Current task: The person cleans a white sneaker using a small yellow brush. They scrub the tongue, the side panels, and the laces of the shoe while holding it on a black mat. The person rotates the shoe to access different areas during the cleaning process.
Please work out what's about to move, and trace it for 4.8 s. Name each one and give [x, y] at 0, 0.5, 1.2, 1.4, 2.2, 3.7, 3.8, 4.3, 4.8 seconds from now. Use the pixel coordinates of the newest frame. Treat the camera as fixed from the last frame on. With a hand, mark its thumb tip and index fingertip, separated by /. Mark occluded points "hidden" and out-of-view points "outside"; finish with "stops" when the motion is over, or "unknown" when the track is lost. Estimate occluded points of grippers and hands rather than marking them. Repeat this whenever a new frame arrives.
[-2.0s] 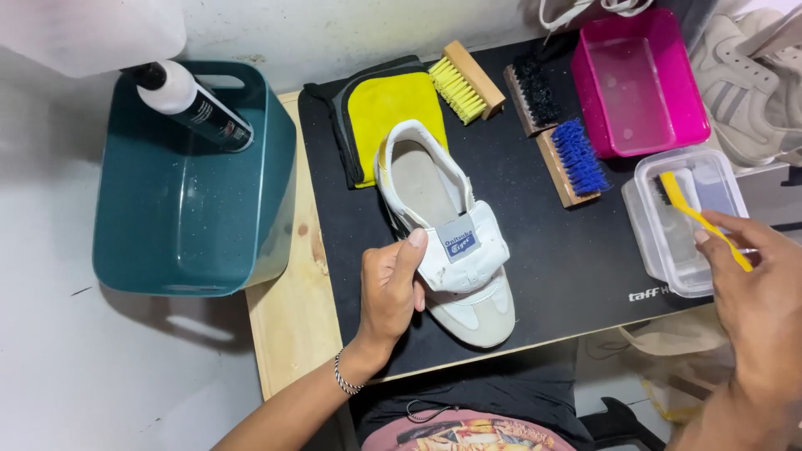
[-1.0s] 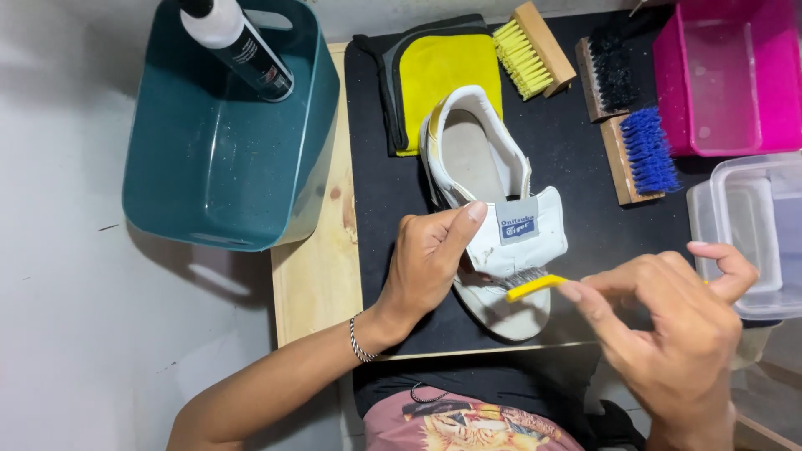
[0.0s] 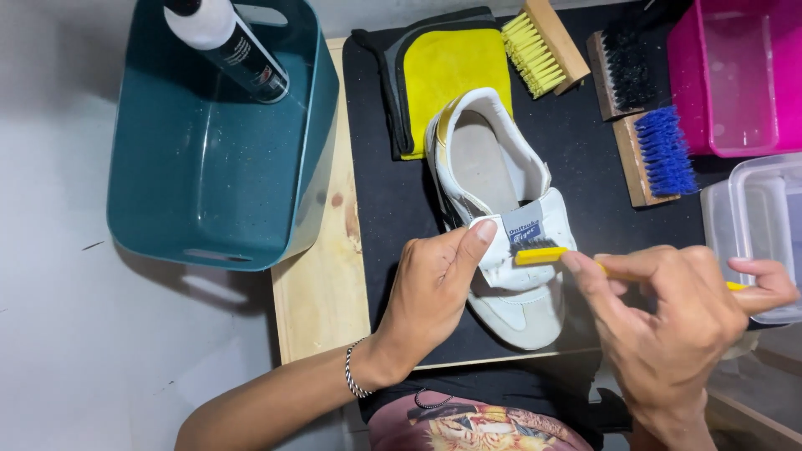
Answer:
small yellow-handled brush: [624, 269] [580, 284] [616, 268] [583, 287] [596, 285] [645, 211] [653, 170] [638, 179] [638, 176]
left hand: [488, 231]/[461, 276] [494, 228]/[462, 273] [497, 228]/[473, 272] [499, 230]/[467, 274] [503, 231]/[465, 272] [533, 199]/[500, 239] [531, 202]/[516, 243] [528, 198]/[518, 241] [526, 199]/[540, 230]
right hand: [561, 252]/[593, 287] [538, 265]/[565, 296] [550, 255]/[583, 283] [532, 267]/[566, 299] [547, 263]/[574, 295] [541, 235]/[624, 238] [555, 222]/[625, 217] [539, 216]/[601, 217] [534, 209]/[597, 216]

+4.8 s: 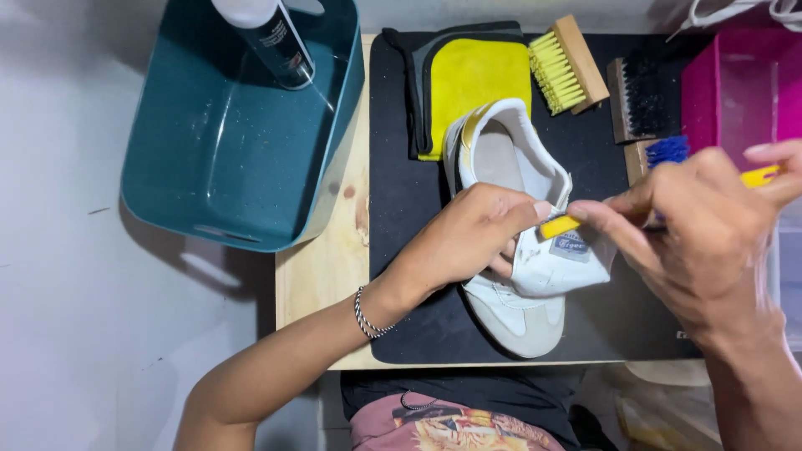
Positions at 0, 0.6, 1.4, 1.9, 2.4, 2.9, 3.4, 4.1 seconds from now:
white sneaker: [514, 229] [526, 235] [528, 236] stops
small yellow-handled brush: [660, 202] [661, 226] [671, 221] [675, 212] [674, 210] [668, 227] [679, 228] [654, 241]
left hand: [549, 213]/[557, 244] [554, 212]/[555, 246] [554, 213]/[561, 242] [551, 215]/[550, 243] [552, 211]/[556, 241] [546, 211]/[541, 244] [549, 211]/[532, 247] [549, 216]/[542, 247]
right hand: [555, 223]/[615, 236] [554, 232]/[617, 248] [560, 226]/[623, 247] [561, 221]/[621, 241] [556, 218]/[617, 246] [551, 225]/[608, 255] [553, 237]/[615, 258] [551, 245]/[619, 266]

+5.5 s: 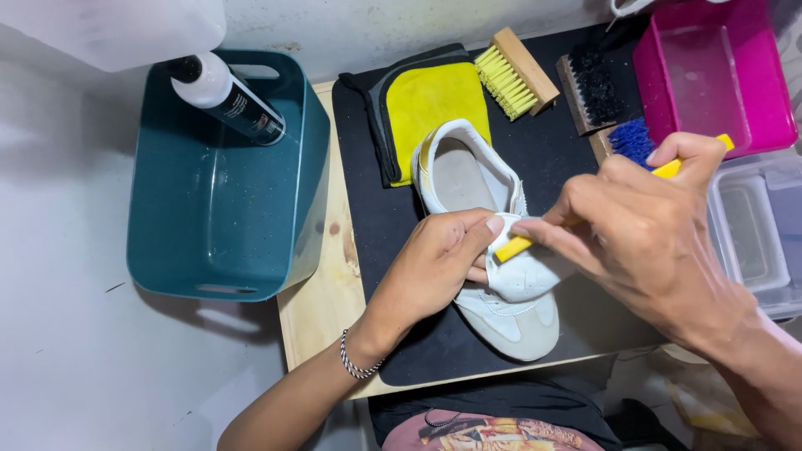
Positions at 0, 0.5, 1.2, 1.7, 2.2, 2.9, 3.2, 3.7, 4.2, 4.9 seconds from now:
small yellow-handled brush: [614, 198] [615, 197] [599, 211] [597, 204] [606, 199] [586, 225] [601, 209] [593, 213] [590, 232] [592, 216]
left hand: [502, 224]/[504, 258] [502, 224]/[509, 254] [506, 227]/[525, 243] [502, 225]/[521, 245] [503, 224]/[511, 254] [504, 226]/[522, 244] [502, 224]/[519, 246] [503, 224]/[524, 242] [505, 226]/[526, 241] [504, 222]/[519, 245]
right hand: [507, 243]/[561, 237] [507, 242]/[562, 235] [510, 249]/[569, 247] [508, 253]/[558, 244] [508, 250]/[559, 242] [512, 253]/[557, 246] [512, 257]/[555, 245] [509, 254]/[557, 249] [512, 263]/[570, 254] [505, 252]/[560, 245]

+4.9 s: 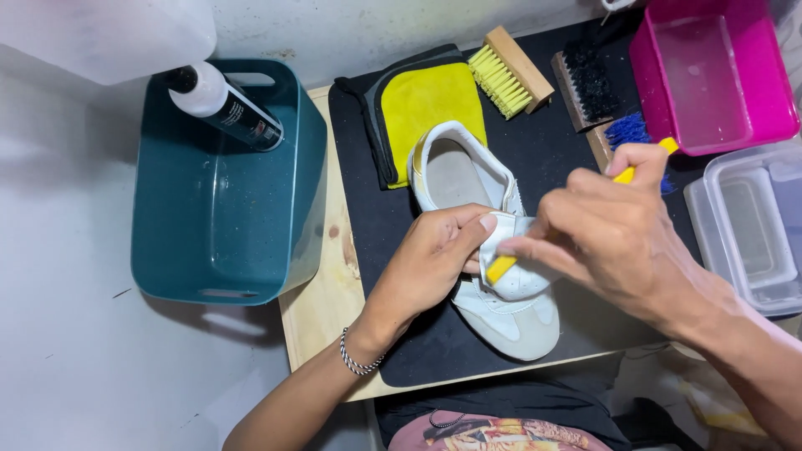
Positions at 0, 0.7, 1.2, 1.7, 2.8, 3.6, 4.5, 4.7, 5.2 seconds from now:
white sneaker: [487, 241] [487, 234] [489, 243] [490, 240] [491, 236] [472, 244] [473, 240] stops
small yellow-handled brush: [581, 210] [586, 228] [575, 237] [621, 227] [622, 178] [563, 229] [612, 189] [598, 208] [610, 195]
left hand: [496, 219]/[512, 241] [493, 216]/[521, 226] [494, 219]/[518, 227] [499, 216]/[527, 224] [496, 240]/[526, 222] [485, 223]/[489, 260] [484, 220]/[502, 248] [483, 220]/[482, 256] [484, 222]/[486, 258]
right hand: [497, 248]/[551, 240] [497, 254]/[562, 248] [500, 258]/[551, 247] [554, 253]/[593, 247] [545, 195]/[592, 191] [472, 250]/[543, 259] [505, 209]/[567, 222] [488, 231]/[554, 246] [498, 222]/[560, 238]

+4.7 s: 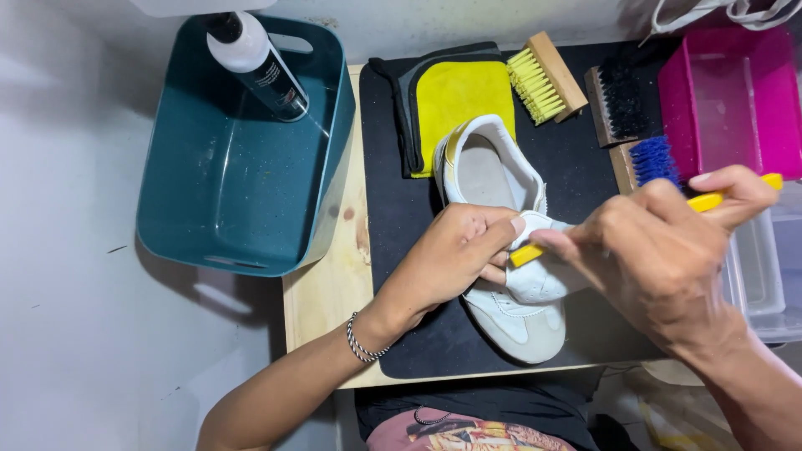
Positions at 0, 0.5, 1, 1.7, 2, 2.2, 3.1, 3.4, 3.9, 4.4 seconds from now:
small yellow-handled brush: [647, 219] [657, 208] [663, 197] [588, 211] [572, 218] [595, 167] [582, 177] [579, 180] [570, 178] [559, 194]
left hand: [522, 219]/[517, 254] [522, 221]/[520, 256] [532, 222]/[522, 258] [531, 222]/[525, 255] [531, 220]/[505, 249] [537, 224]/[544, 252] [527, 237]/[539, 256] [528, 235]/[537, 246] [514, 247]/[544, 251] [522, 246]/[538, 256]
right hand: [529, 229]/[592, 253] [538, 222]/[597, 245] [546, 205]/[615, 231] [525, 241]/[575, 246] [523, 224]/[571, 248] [529, 196]/[584, 216] [519, 219]/[559, 211] [514, 215]/[561, 214] [515, 231]/[546, 235] [510, 230]/[545, 236]

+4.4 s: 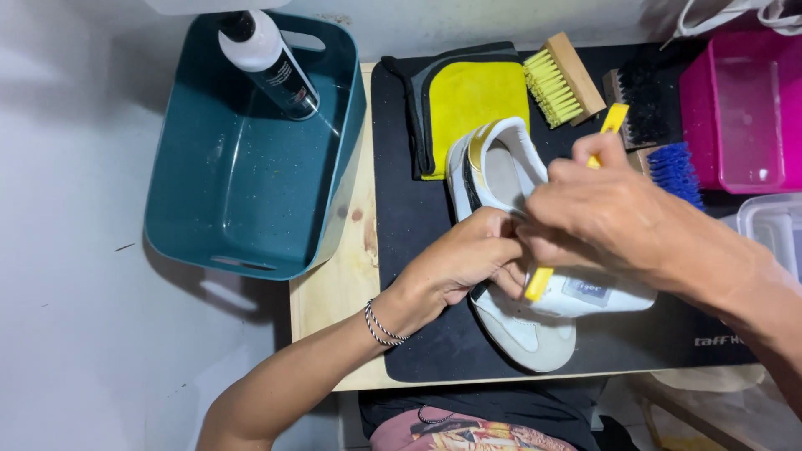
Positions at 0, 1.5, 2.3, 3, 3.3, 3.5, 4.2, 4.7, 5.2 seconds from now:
white sneaker: [521, 244] [550, 230] [585, 233] [574, 225] [577, 228] [575, 227] [566, 228] [564, 229] [558, 225]
small yellow-handled brush: [575, 202] [627, 294] [612, 310] [625, 283] [622, 289] [621, 270] [629, 256] [619, 250] [599, 266]
left hand: [534, 252]/[549, 263] [535, 228]/[543, 243] [585, 257]/[549, 295] [574, 256]/[577, 226] [579, 260]/[582, 231] [581, 261]/[582, 240] [576, 251]/[587, 231] [571, 247]/[574, 249] [561, 236]/[572, 210]
right hand: [523, 237]/[560, 244] [634, 307]/[629, 273] [596, 302]/[600, 302] [602, 291]/[609, 288] [607, 286]/[616, 287] [608, 267]/[616, 269] [608, 258]/[616, 262] [600, 250]/[609, 257] [589, 270]/[599, 279]

